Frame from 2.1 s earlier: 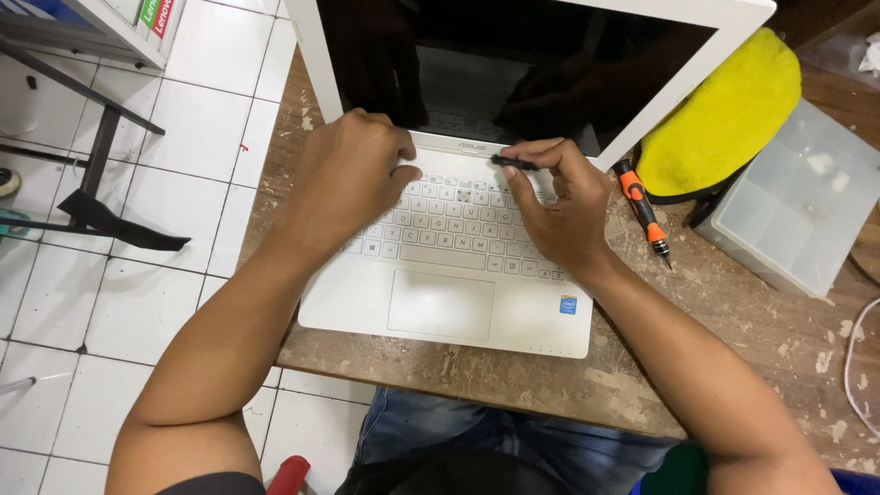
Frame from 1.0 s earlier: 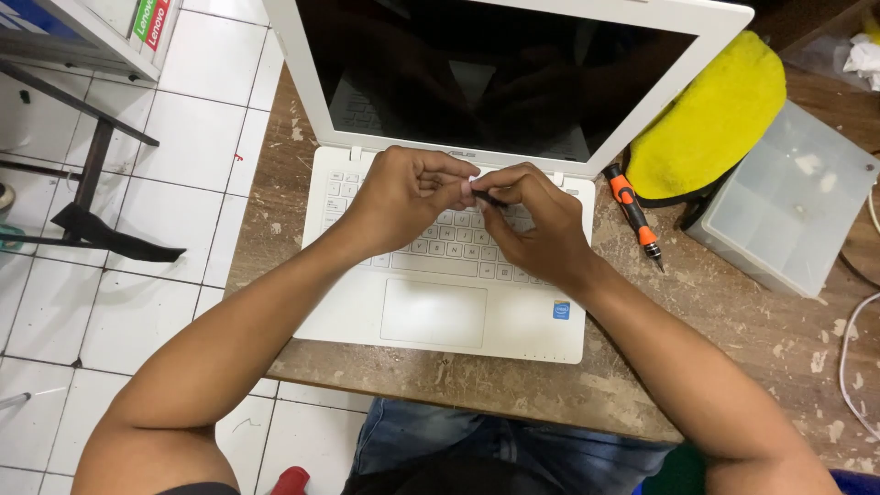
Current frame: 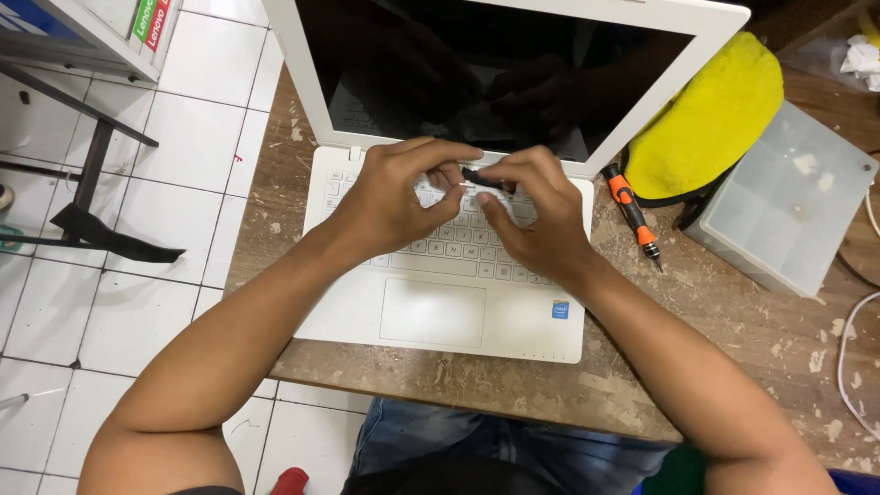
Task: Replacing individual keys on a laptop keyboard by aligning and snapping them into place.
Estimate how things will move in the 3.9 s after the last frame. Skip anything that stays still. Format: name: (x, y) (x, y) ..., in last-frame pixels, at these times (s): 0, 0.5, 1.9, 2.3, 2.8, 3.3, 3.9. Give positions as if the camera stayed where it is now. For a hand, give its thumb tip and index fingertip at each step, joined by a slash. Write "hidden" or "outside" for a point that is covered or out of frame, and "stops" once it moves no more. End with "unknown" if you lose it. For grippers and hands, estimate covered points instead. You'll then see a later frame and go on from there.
white keycap: (462, 184) (473, 198) (457, 203) (457, 203) (456, 202) (458, 202) (470, 193)
left hand: (458, 190)/(478, 164) (460, 203)/(491, 162) (435, 182)/(449, 178) (433, 182)/(446, 179) (436, 187)/(447, 186) (436, 185)/(446, 188) (278, 54)/(304, 88)
right hand: (485, 189)/(480, 167) (469, 206)/(472, 200) (470, 220)/(461, 220) (476, 220)/(459, 216) (481, 223)/(457, 214) (484, 228)/(456, 216) (480, 233)/(455, 213)

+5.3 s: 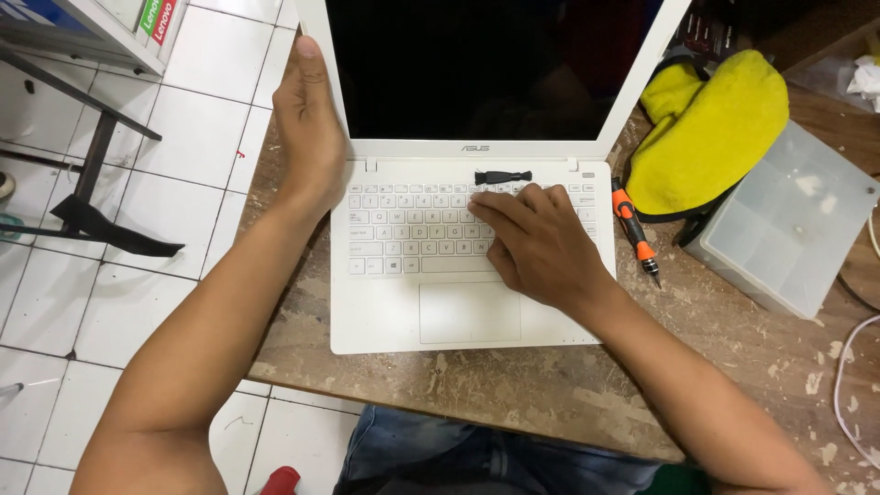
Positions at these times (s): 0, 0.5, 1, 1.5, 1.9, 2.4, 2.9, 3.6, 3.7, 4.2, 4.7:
black plastic pry tool: (502, 176) (502, 176) (502, 176) (502, 176) (502, 176) (502, 176) (499, 180) (481, 198) (471, 203) (469, 190) (471, 204)
white keycap: (458, 199) (458, 199) (458, 199) (458, 199) hidden hidden hidden (448, 159) (451, 161) (446, 156) (449, 150)
left hand: (306, 45)/(321, 40) (453, 211)/(461, 189) (451, 210)/(461, 198) (462, 208)/(464, 196) (465, 210)/(459, 201) (455, 211)/(453, 210) (455, 199)/(456, 202) (438, 146)/(460, 136) (439, 148)/(461, 139) (434, 142)/(455, 128) (441, 150)/(456, 132)
right hand: (495, 236)/(475, 208) (511, 228)/(486, 197) (504, 227)/(486, 194) (504, 228)/(483, 202) (505, 228)/(483, 201) (505, 228)/(483, 198) (515, 207)/(499, 169) (469, 204)/(456, 193) (462, 209)/(451, 201) (455, 200)/(443, 192) (458, 208)/(446, 195)

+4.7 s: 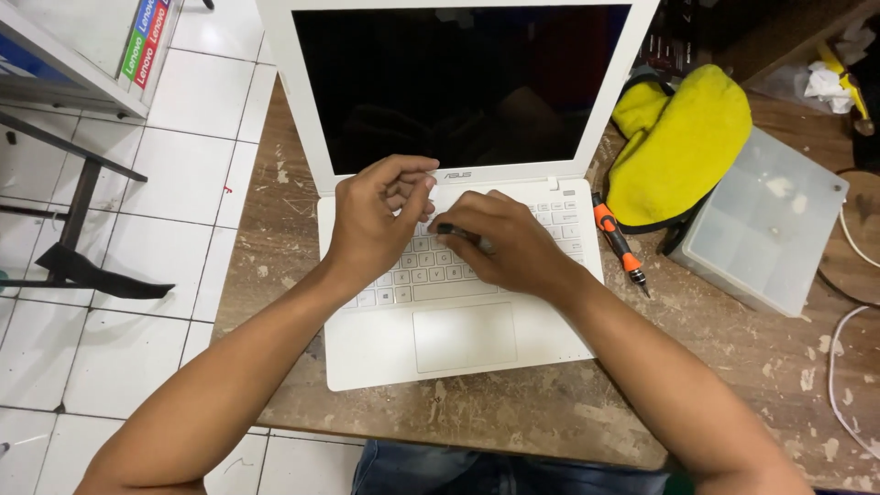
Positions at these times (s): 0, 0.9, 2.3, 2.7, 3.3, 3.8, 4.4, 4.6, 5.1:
black plastic pry tool: (457, 231) (469, 215) (480, 211) (478, 216) (475, 206) (475, 219) (480, 212) (477, 210) (474, 218)
white keycap: (430, 182) (446, 213) (452, 214) (450, 210) (448, 205) (452, 217) stops
left hand: (423, 184)/(435, 166) (443, 211)/(456, 195) (458, 226)/(463, 204) stops
right hand: (444, 238)/(430, 227) (458, 214)/(453, 205) (460, 215)/(460, 208) (458, 218)/(455, 211) (459, 209)/(461, 203) (454, 219)/(453, 213) (462, 213)/(459, 206) (459, 214)/(456, 206) (455, 220)/(454, 212)

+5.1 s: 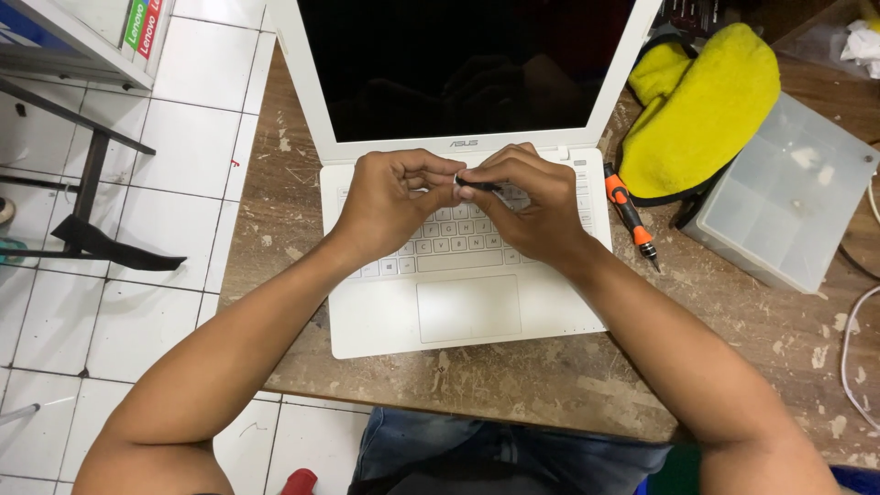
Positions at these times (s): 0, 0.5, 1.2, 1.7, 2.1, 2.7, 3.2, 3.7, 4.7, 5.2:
black plastic pry tool: (481, 186) (483, 178) (506, 152) (498, 178) (500, 182) (491, 173) (468, 164) (475, 167) (469, 166) (468, 164)
white keycap: (457, 180) (457, 182) (450, 168) (457, 170) (456, 182) (458, 186) (449, 197) stops
left hand: (462, 191)/(467, 168) (462, 195)/(467, 174) (449, 180)/(455, 159) (454, 180)/(461, 161) (450, 185)/(456, 179) (448, 187)/(456, 189) (422, 169)/(435, 166) (413, 168)/(430, 165) (424, 185)/(435, 178) (427, 186)/(436, 180)
right hand: (462, 187)/(460, 178) (466, 179)/(464, 171) (490, 158)/(481, 134) (466, 173)/(458, 156) (460, 184)/(456, 183) (464, 190)/(461, 178) (456, 203)/(450, 199) (470, 209)/(455, 209) (463, 201)/(452, 196) (459, 201)/(445, 196)

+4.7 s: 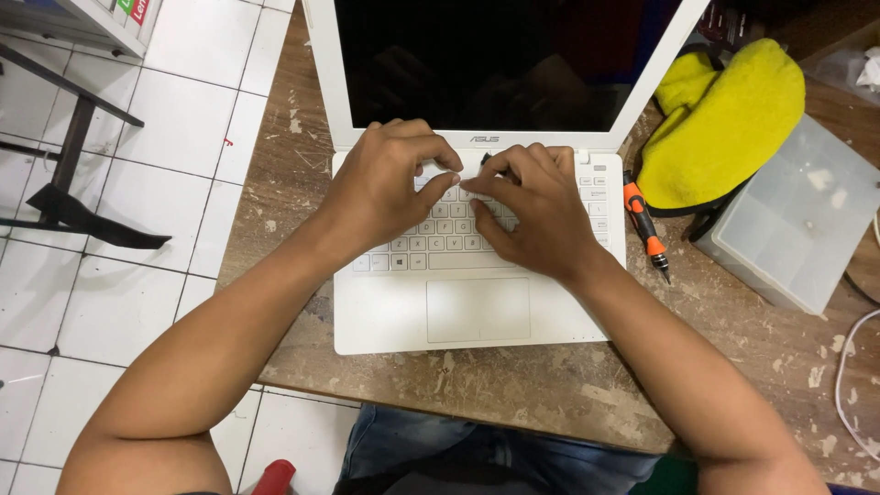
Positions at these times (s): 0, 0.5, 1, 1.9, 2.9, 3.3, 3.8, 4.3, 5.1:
black plastic pry tool: (491, 162) (490, 160) (498, 156) (503, 158) (509, 161) stops
left hand: (443, 178)/(456, 172) (446, 179)/(456, 174) (445, 181)/(456, 176) (444, 180)/(456, 178) (444, 193)/(456, 181) (445, 214)/(451, 196) (450, 204)/(453, 189) (451, 199)/(455, 189) (447, 203)/(446, 201)
right hand: (481, 198)/(471, 192) (477, 198)/(464, 191) (475, 191)/(472, 183) (485, 204)/(469, 205) (493, 211)/(473, 203) (522, 185)/(504, 169) (514, 182)/(515, 157) stops

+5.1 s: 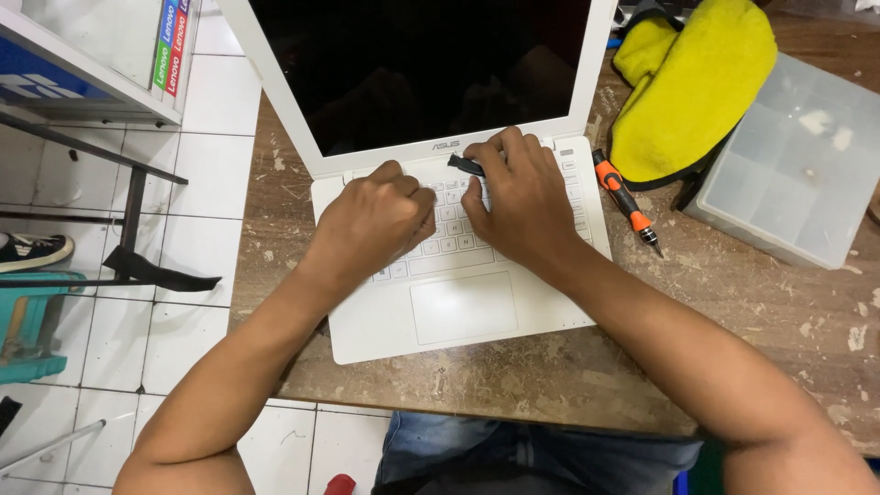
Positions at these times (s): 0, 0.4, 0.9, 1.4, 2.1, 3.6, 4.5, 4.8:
black plastic pry tool: (467, 165) (464, 164) (445, 175) (411, 200) (436, 181) (440, 198) (439, 194) (453, 173)
white keycap: hidden hidden (391, 156) (390, 158) (403, 163) (426, 178) (419, 186) (415, 181)
left hand: (416, 210)/(415, 208) (421, 189)/(421, 192) (387, 149)/(399, 141) (380, 148)/(395, 143) (397, 165)/(410, 152) (420, 193)/(430, 163) (424, 204)/(425, 172) (408, 190)/(413, 172)
right hand: (478, 179)/(469, 158) (471, 174)/(463, 157) (439, 182)/(431, 173) (419, 200)/(411, 205) (423, 181)/(418, 181) (429, 193)/(431, 200) (429, 191)/(431, 195) (436, 177)/(435, 170)

